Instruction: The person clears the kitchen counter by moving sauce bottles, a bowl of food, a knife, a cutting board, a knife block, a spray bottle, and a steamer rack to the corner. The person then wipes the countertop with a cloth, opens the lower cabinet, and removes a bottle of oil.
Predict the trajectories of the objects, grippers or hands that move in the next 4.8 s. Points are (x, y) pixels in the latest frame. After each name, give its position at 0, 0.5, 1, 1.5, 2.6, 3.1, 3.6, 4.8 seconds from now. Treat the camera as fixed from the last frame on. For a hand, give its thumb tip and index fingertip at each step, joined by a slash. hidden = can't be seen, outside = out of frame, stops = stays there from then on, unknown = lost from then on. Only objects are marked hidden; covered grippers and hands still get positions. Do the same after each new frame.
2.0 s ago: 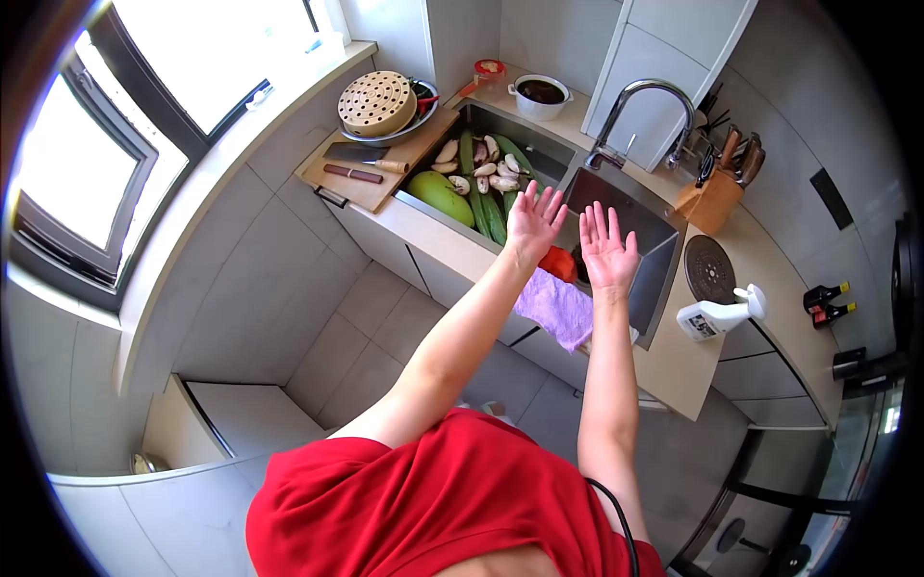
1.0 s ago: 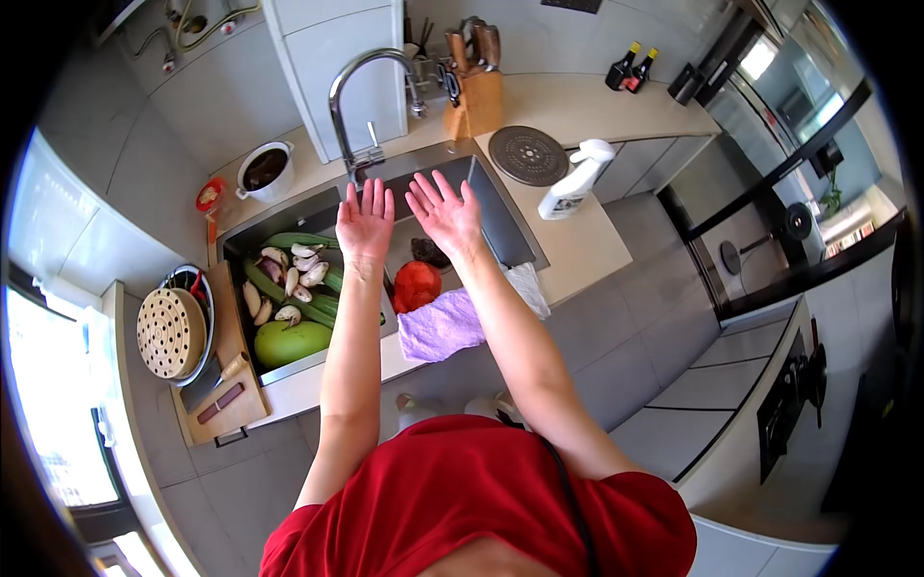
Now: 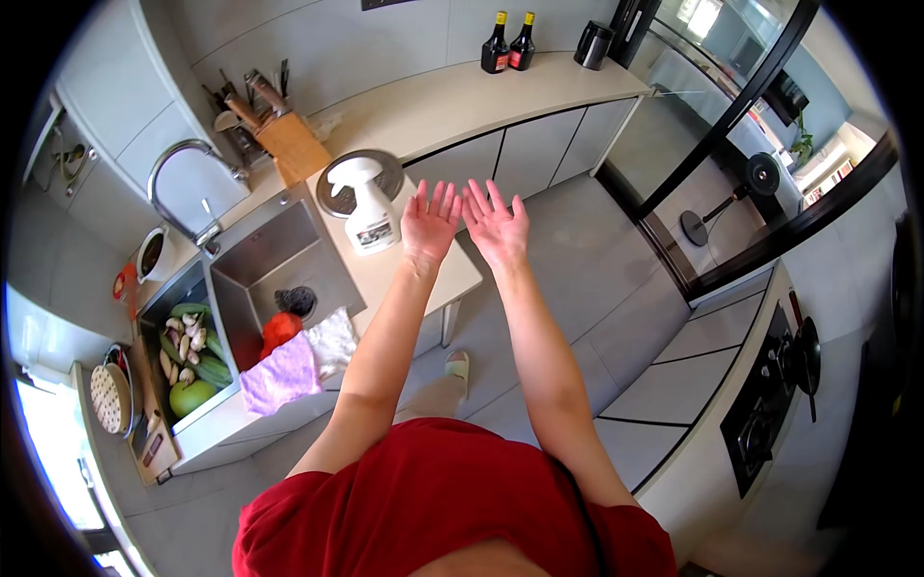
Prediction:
dark sauce bottle with yellow cap: (495, 48) (495, 48) (495, 48) (495, 48) (493, 47) (494, 59) (501, 99) (377, 564)
left hand: (412, 198)/(426, 180) (488, 115)/(499, 104) (505, 78)/(511, 70) (487, 53)/(486, 55) (501, 56)/(483, 45) (508, 67)/(481, 58) (532, 108)/(489, 112) (412, 529)/outside
right hand: (518, 196)/(487, 181) (566, 121)/(542, 112) (565, 76)/(545, 70) (542, 55)/(528, 53) (500, 58)/(494, 46) (505, 72)/(490, 60) (525, 112)/(486, 97) (406, 527)/(348, 556)

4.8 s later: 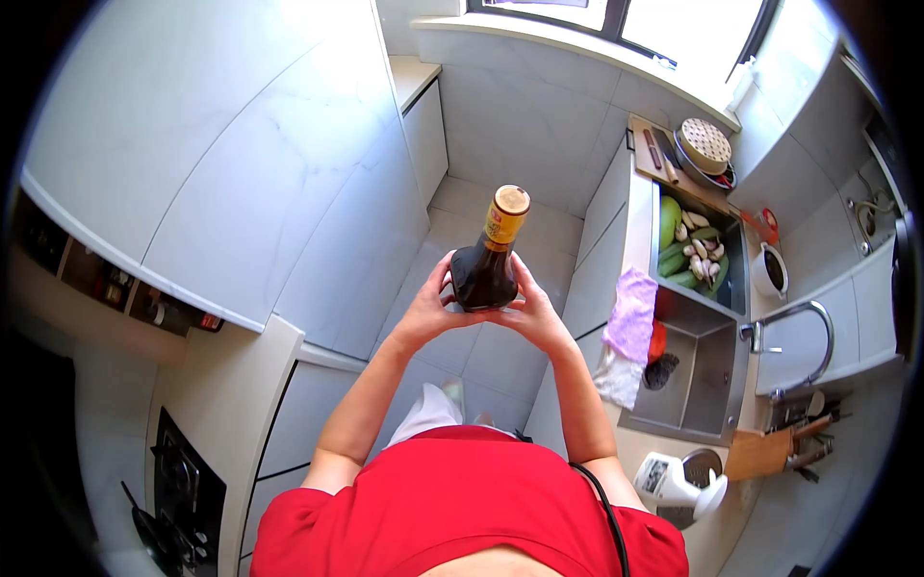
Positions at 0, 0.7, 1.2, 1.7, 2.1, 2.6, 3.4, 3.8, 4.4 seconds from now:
dark sauce bottle with yellow cap: (488, 261) (473, 62) (457, 20) (412, 18) (376, 28) (359, 38) (346, 49) stops
left hand: (485, 317)/(463, 253) (476, 108)/(462, 84) (466, 54)/(444, 49) (425, 49)/(400, 50) (394, 55)/(370, 61) (376, 66)/(354, 76) (364, 78)/(344, 91) (364, 79)/(344, 91) (384, 70)/(373, 80)
right hand: (488, 314)/(511, 248) (479, 112)/(492, 85) (468, 60)/(464, 44) (426, 49)/(415, 39) (395, 56)/(379, 52) (377, 62)/(355, 67) unknown

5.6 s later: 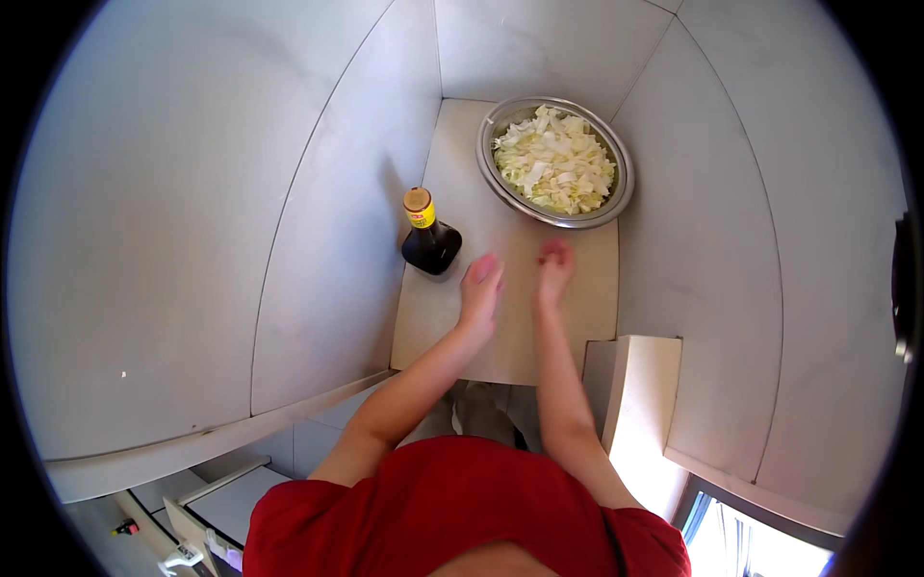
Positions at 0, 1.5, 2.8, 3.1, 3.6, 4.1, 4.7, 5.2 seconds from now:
dark sauce bottle with yellow cap: (429, 238) (446, 116) (448, 123) (448, 123) (448, 123) hidden hidden hidden
left hand: (496, 262)/(485, 253) (431, 169)/(433, 170) (498, 321)/(546, 316) (475, 367)/(527, 367) (489, 504)/(525, 523) outside outside outside
right hand: (547, 247)/(557, 232) (439, 161)/(479, 132) (601, 413)/(600, 370) (575, 474)/(581, 432) outside/(533, 560) outside outside (167, 566)/outside

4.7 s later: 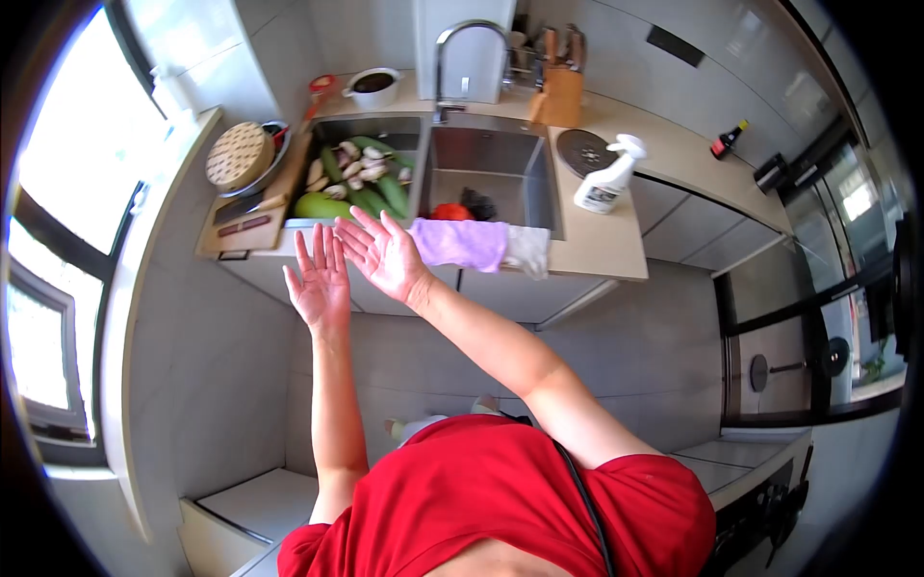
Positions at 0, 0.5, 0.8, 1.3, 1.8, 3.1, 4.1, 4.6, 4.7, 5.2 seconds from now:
dark sauce bottle with yellow cap: (726, 141) (726, 141) (726, 141) (726, 141) (726, 141) (724, 143) (757, 225) (734, 328) (724, 346) (615, 445)
left hand: (283, 263)/(299, 230) (559, 178)/(576, 167) (651, 177)/(666, 176) (723, 182)/(732, 180) (731, 157)/(738, 158) (730, 153)/(719, 135) (773, 240)/(762, 227) (755, 321)/(744, 340) (745, 334)/(732, 361) (666, 417)/(624, 463)
right hand: (384, 210)/(351, 208) (634, 195)/(610, 178) (706, 213)/(690, 195) (759, 214)/(749, 200) (765, 184)/(756, 173) (730, 153)/(725, 137) (763, 241)/(752, 218) (748, 320)/(734, 317) (741, 334)/(725, 335) (650, 417)/(605, 436)

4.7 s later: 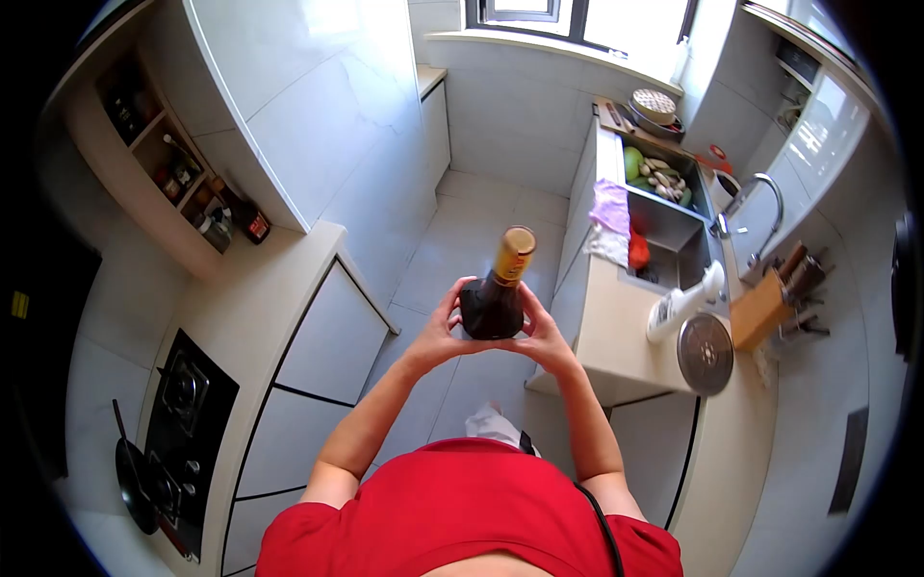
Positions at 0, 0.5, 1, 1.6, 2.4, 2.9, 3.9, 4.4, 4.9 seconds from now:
dark sauce bottle with yellow cap: (495, 296) (466, 140) (467, 75) (452, 49) (409, 55) (400, 64) (381, 73) (370, 75) (356, 79)
left hand: (494, 346)/(475, 278) (470, 164)/(452, 139) (468, 87)/(459, 75) (459, 55)/(444, 54) (420, 60)/(401, 64) (412, 68)/(393, 74) (390, 79)/(384, 86) (380, 81)/(371, 89) (368, 85)/(358, 92)
right hand: (497, 343)/(515, 275) (472, 170)/(479, 136) (470, 91)/(477, 76) (460, 57)/(455, 51) (421, 58)/(406, 58) (413, 66)/(396, 68) (394, 80)/(386, 76) (381, 82)/(375, 80) (366, 88)/(361, 85)

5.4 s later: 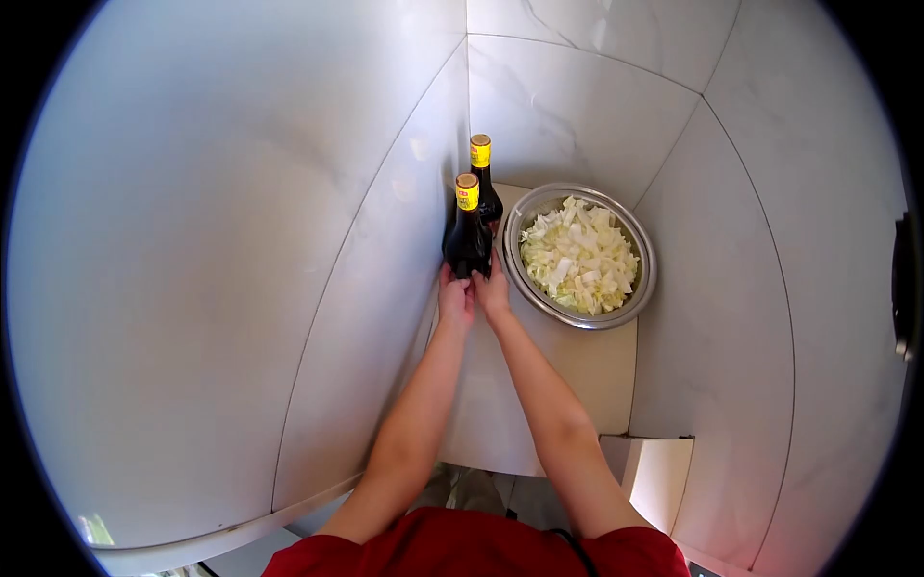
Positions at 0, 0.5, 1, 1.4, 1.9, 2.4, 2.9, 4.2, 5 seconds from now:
dark sauce bottle with yellow cap: (468, 235) (470, 220) (472, 208) (475, 211) (475, 211) (475, 211) (475, 211) hidden hidden
left hand: (468, 282)/(449, 259) (473, 264)/(454, 245) (459, 243)/(459, 239) (433, 304)/(452, 292) (474, 329)/(508, 314) (526, 403)/(568, 402) (532, 520)/(570, 543) unknown
right hand: (474, 273)/(495, 247) (473, 257)/(494, 233) (479, 245)/(500, 221) (501, 285)/(500, 275) (576, 358)/(566, 331) (603, 491)/(612, 456) outside unknown

